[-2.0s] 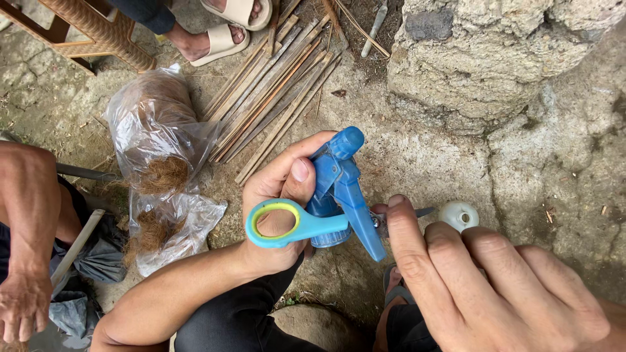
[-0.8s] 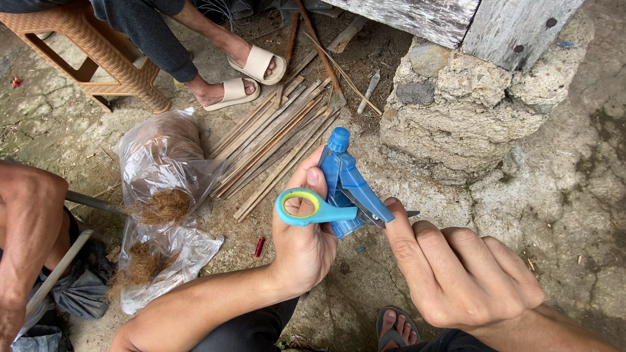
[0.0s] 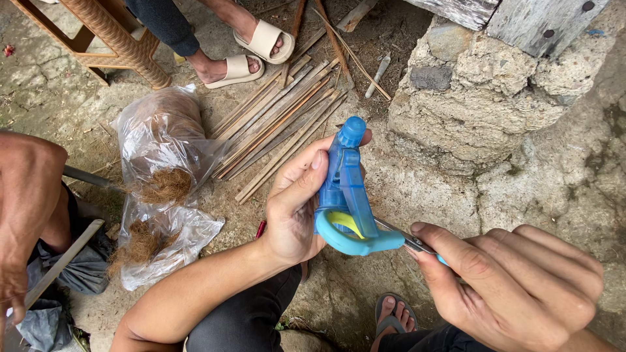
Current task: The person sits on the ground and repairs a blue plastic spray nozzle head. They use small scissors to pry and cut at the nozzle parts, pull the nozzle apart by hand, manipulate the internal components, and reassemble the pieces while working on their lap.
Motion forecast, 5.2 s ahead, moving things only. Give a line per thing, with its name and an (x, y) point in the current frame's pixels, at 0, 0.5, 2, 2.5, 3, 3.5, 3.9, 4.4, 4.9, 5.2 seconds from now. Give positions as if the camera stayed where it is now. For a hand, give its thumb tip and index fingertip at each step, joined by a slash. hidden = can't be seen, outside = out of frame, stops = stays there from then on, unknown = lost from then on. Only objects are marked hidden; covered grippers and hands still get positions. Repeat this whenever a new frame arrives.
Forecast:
blue plastic spray nozzle head: (343, 178) (335, 197) (366, 175) (383, 183) (399, 191) (383, 171) (374, 160) (375, 157) (372, 150) (372, 155)
small scissors with light blue and yellow handles: (403, 241) (383, 275) (427, 190) (434, 202) (437, 219) (423, 210) (416, 197) (420, 189) (443, 193) (437, 194)
left hand: (318, 155)/(360, 137) (316, 164)/(355, 152) (356, 201)/(354, 152) (366, 211)/(365, 161) (384, 223)/(383, 167) (376, 200)/(368, 149) (372, 190)/(358, 139) (375, 185)/(358, 133) (375, 180)/(378, 130) (348, 172)/(371, 130)
right hand: (420, 243)/(430, 223) (408, 276)/(401, 250) (417, 198)/(427, 191) (430, 187)/(434, 181) (443, 187)/(449, 190) (431, 192)/(435, 187) (418, 190)/(428, 180) (419, 184)/(432, 177) (432, 193)/(452, 190) (429, 197)/(446, 192)

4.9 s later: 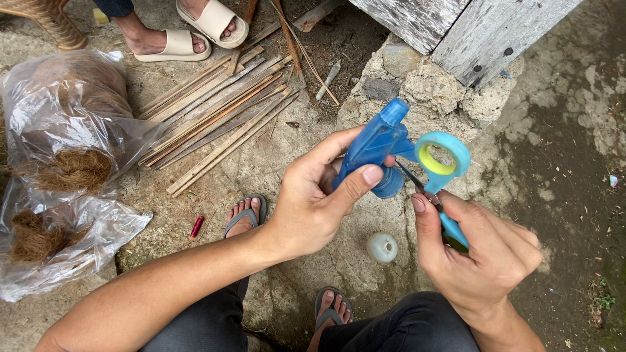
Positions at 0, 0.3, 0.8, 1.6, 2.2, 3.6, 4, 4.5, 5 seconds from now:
blue plastic spray nozzle head: (375, 147) (373, 152) (370, 159) (383, 170) (386, 171) (385, 160) (388, 172) (372, 150) (358, 145)
small scissors with light blue and yellow handles: (432, 192) (424, 192) (409, 200) (405, 205) (405, 213) (419, 196) (432, 201) (415, 185) (386, 184)
left hand: (377, 175)/(380, 128) (353, 166)/(370, 128) (346, 152)/(372, 139) (362, 171)/(380, 152) (382, 198)/(384, 141) (363, 161)/(380, 136) (376, 167)/(381, 140) (350, 154)/(355, 133) (338, 132)/(357, 130)
right hand: (422, 191)/(441, 189) (416, 195)/(433, 191) (414, 204)/(428, 199) (423, 214)/(436, 204) (416, 195)/(423, 181) (425, 204)/(440, 201) (433, 211)/(447, 207) (416, 196)/(431, 191) (402, 198)/(414, 190)

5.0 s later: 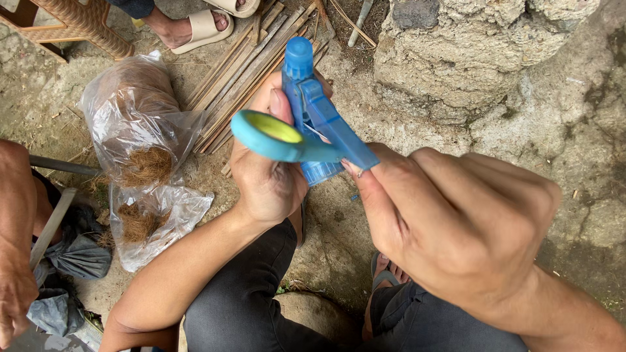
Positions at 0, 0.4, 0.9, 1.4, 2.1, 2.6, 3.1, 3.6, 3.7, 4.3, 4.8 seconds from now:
blue plastic spray nozzle head: (310, 106) (317, 105) (328, 108) (341, 149) (311, 140) (317, 117) (320, 129) (328, 109) (327, 104) (321, 117) (321, 137)
small scissors with light blue and yellow handles: (335, 154) (366, 157) (368, 150) (361, 180) (347, 199) (366, 167) (389, 161) (373, 153) (371, 150) (393, 151) (404, 155)
left hand: (268, 95)/(311, 85) (281, 91)/(330, 88) (297, 95)/(333, 90) (331, 126)/(358, 129) (285, 113)/(325, 101) (277, 121)/(302, 92) (319, 145)/(313, 86) (330, 135)/(303, 70) (332, 129)/(301, 62) (304, 136)/(310, 77) (321, 174)/(300, 97)
right hand: (362, 170)/(374, 158) (389, 172)/(396, 141) (392, 158)/(403, 146) (391, 188)/(399, 166) (381, 196)/(378, 171) (375, 178)/(387, 165) (388, 174)/(398, 157) (382, 160)/(392, 145) (384, 161)/(394, 145) (388, 158)/(401, 149) (393, 161)/(404, 147)

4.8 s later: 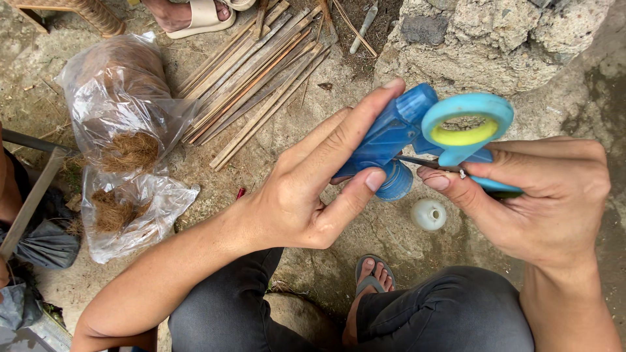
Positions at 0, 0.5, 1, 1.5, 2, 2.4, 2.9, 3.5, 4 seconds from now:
blue plastic spray nozzle head: (387, 139) (363, 129) (345, 103) (339, 95) (359, 127) (364, 118) (356, 99) (363, 111) (383, 159)
small scissors with light blue and yellow handles: (452, 164) (435, 163) (411, 163) (448, 167) (420, 174) (418, 173) (423, 136) (416, 149) (438, 190)
left hand: (377, 175)/(377, 97) (359, 167)/(340, 91) (346, 145)/(310, 67) (318, 110)/(341, 52) (336, 123)/(371, 89) (337, 118)/(367, 81) (328, 110)/(351, 62) (341, 124)/(358, 73) (374, 203)/(385, 111)
right hand: (440, 169)/(452, 156) (412, 163)/(425, 149) (395, 155)/(415, 158) (428, 164)/(448, 161) (418, 180)/(435, 171) (418, 175)/(436, 162) (415, 144)/(427, 141) (417, 149)/(433, 150) (441, 180)/(454, 169)

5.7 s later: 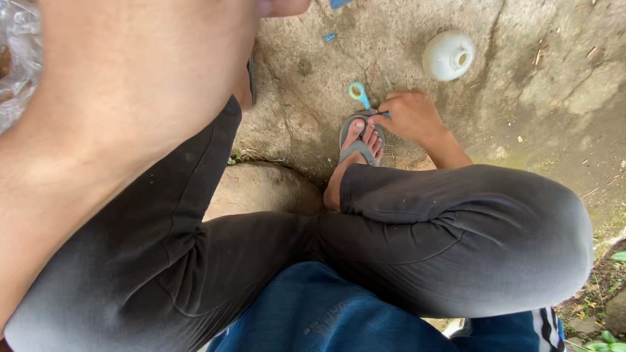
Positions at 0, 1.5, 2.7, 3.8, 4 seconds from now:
small scissors with light blue and yellow handles: (370, 110) (414, 154) stops

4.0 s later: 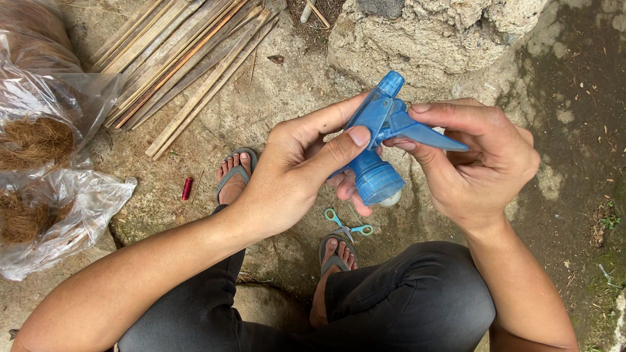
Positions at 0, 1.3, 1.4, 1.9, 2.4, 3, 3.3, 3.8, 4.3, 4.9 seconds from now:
blue plastic spray nozzle head: (378, 127) (363, 186) (359, 187) (356, 191) (350, 187) (351, 175) (354, 171) (348, 170) (375, 136) (364, 141)
left hand: (361, 137)/(382, 94) (360, 205)/(393, 172) (361, 207)/(394, 171) (364, 214)/(387, 173) (357, 204)/(380, 171) (365, 187)/(386, 146) (367, 184)/(388, 152) (362, 179)/(385, 156) (373, 165)/(368, 96) (337, 174)/(342, 92)
right hand: (401, 129)/(426, 108) (379, 202)/(388, 186) (375, 200)/(383, 186) (373, 199)/(384, 190) (358, 210)/(374, 193) (367, 186)/(380, 173) (376, 183)/(393, 169) (370, 176)/(388, 160) (392, 161)/(408, 145) (399, 169)/(405, 148)

